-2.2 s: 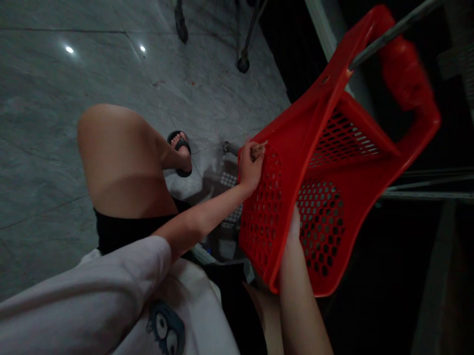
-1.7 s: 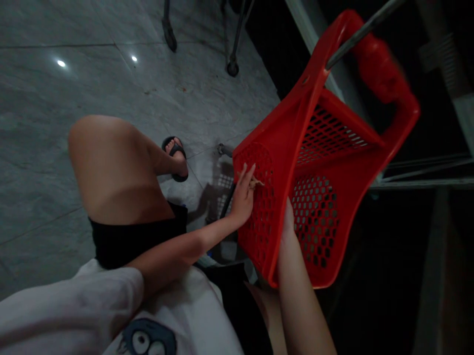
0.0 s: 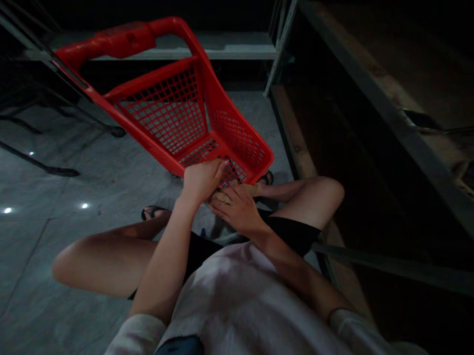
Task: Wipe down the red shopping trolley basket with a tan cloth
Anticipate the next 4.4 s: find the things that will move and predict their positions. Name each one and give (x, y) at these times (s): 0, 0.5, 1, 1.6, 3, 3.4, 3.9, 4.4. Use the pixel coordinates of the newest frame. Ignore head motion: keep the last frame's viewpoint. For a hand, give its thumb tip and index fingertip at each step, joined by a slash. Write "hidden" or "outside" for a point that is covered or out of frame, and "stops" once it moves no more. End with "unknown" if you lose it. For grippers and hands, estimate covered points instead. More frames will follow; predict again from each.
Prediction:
red shopping trolley: (189, 123) (185, 117) (172, 123) (160, 128) (160, 128) (169, 121) (183, 119) (206, 123)
tan cloth: (236, 194) (253, 166) (228, 186) (213, 179) (195, 159) (209, 169) (205, 145) (236, 130)
left hand: (227, 163)/(222, 167) (229, 162)/(219, 172) (214, 177)/(208, 183) (203, 175)/(201, 184) (167, 176)/(169, 185) (201, 180)/(205, 180) (183, 177)/(180, 179) (179, 173)/(180, 175)
right hand: (212, 214)/(206, 204) (255, 170)/(250, 165) (229, 192)/(217, 188) (212, 190)/(200, 185) (196, 162)/(190, 164) (212, 170)/(203, 170) (211, 152)/(196, 145) (248, 134)/(232, 126)

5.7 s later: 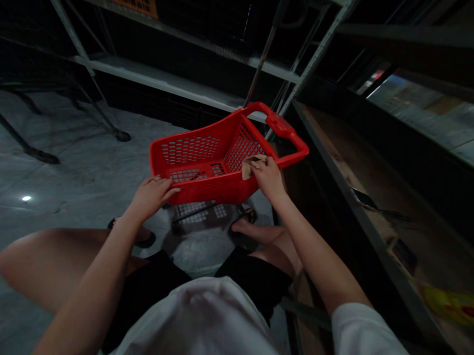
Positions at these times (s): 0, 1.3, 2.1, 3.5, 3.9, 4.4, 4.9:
red shopping trolley: (218, 163) (212, 153) (213, 161) (225, 161) (230, 159) (220, 158) (208, 158)
tan cloth: (250, 167) (215, 162) (233, 188) (284, 154) (195, 159) (260, 160) (236, 160)
left hand: (179, 189)/(175, 190) (210, 168)/(209, 163) (235, 197)/(236, 187) (167, 141)/(187, 162) (163, 137)/(177, 155) (172, 127)/(173, 148) (178, 137)/(169, 154)
right hand: (252, 169)/(249, 166) (221, 163)/(219, 162) (239, 193)/(232, 185) (282, 165)/(276, 153) (173, 175)/(176, 150) (267, 162)/(261, 159) (226, 160)/(229, 158)

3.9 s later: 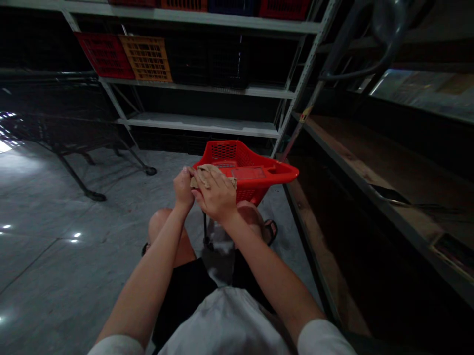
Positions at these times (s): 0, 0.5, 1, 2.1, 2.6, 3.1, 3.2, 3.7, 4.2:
red shopping trolley: (237, 174) (229, 174) (219, 176) (221, 181) (222, 177) (231, 174) (229, 174) (229, 175) (235, 169)
tan cloth: (209, 177) (264, 171) (243, 174) (262, 178) (247, 173) (258, 172) (250, 172) (274, 173) (240, 170)
left hand: (184, 165)/(195, 177) (190, 157)/(192, 172) (195, 163)/(189, 178) (196, 180)/(192, 192) (197, 173)/(192, 182) (210, 172)/(205, 181) (206, 172)/(201, 180) (203, 171)/(197, 180) (228, 171)/(223, 181)
right hand: (193, 193)/(194, 173) (270, 171)/(266, 170) (234, 175)/(237, 173) (254, 185)/(248, 173) (237, 188)/(238, 173) (249, 179)/(247, 168) (236, 182)/(235, 169) (283, 176)/(274, 172) (239, 186)/(234, 174)

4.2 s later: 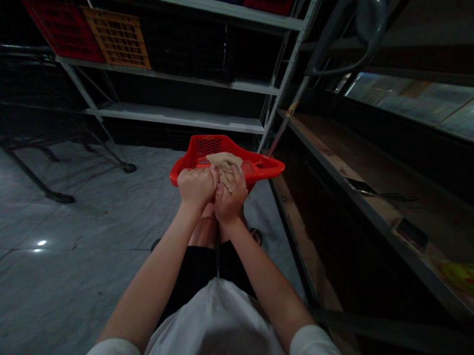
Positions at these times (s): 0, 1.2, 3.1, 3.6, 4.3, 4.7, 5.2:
red shopping trolley: (220, 166) (208, 162) (218, 169) (220, 166) (221, 168) (222, 172) (225, 171)
tan cloth: (224, 166) (261, 143) (272, 126) (265, 164) (220, 186) (211, 166) (211, 176)
left hand: (212, 167)/(207, 178) (196, 168)/(191, 180) (195, 175)/(191, 184) (208, 175)/(205, 186) (219, 184)/(221, 167) (232, 182)/(233, 175) (200, 183)/(205, 182)
right hand: (224, 183)/(219, 171) (266, 135)/(277, 118) (289, 100)/(287, 95) (272, 163)/(268, 162) (247, 175)/(245, 149) (256, 172)/(253, 176) (266, 165)/(260, 163)

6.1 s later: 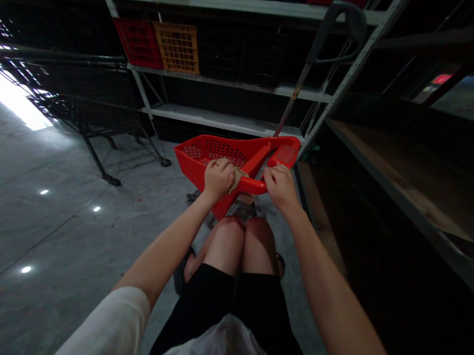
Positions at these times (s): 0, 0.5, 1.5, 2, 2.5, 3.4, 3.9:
red shopping trolley: (233, 168) (231, 173) (241, 176) (243, 173) (264, 169) (264, 167) (268, 167)
tan cloth: (236, 177) (230, 179) (218, 182) (207, 179) (249, 200) (219, 185) (259, 214)
right hand: (266, 169)/(261, 182) (294, 159)/(288, 171) (312, 159)/(311, 177) (287, 164)/(285, 164) (260, 180)/(259, 187) (263, 180)/(264, 189) (264, 203)/(265, 212)

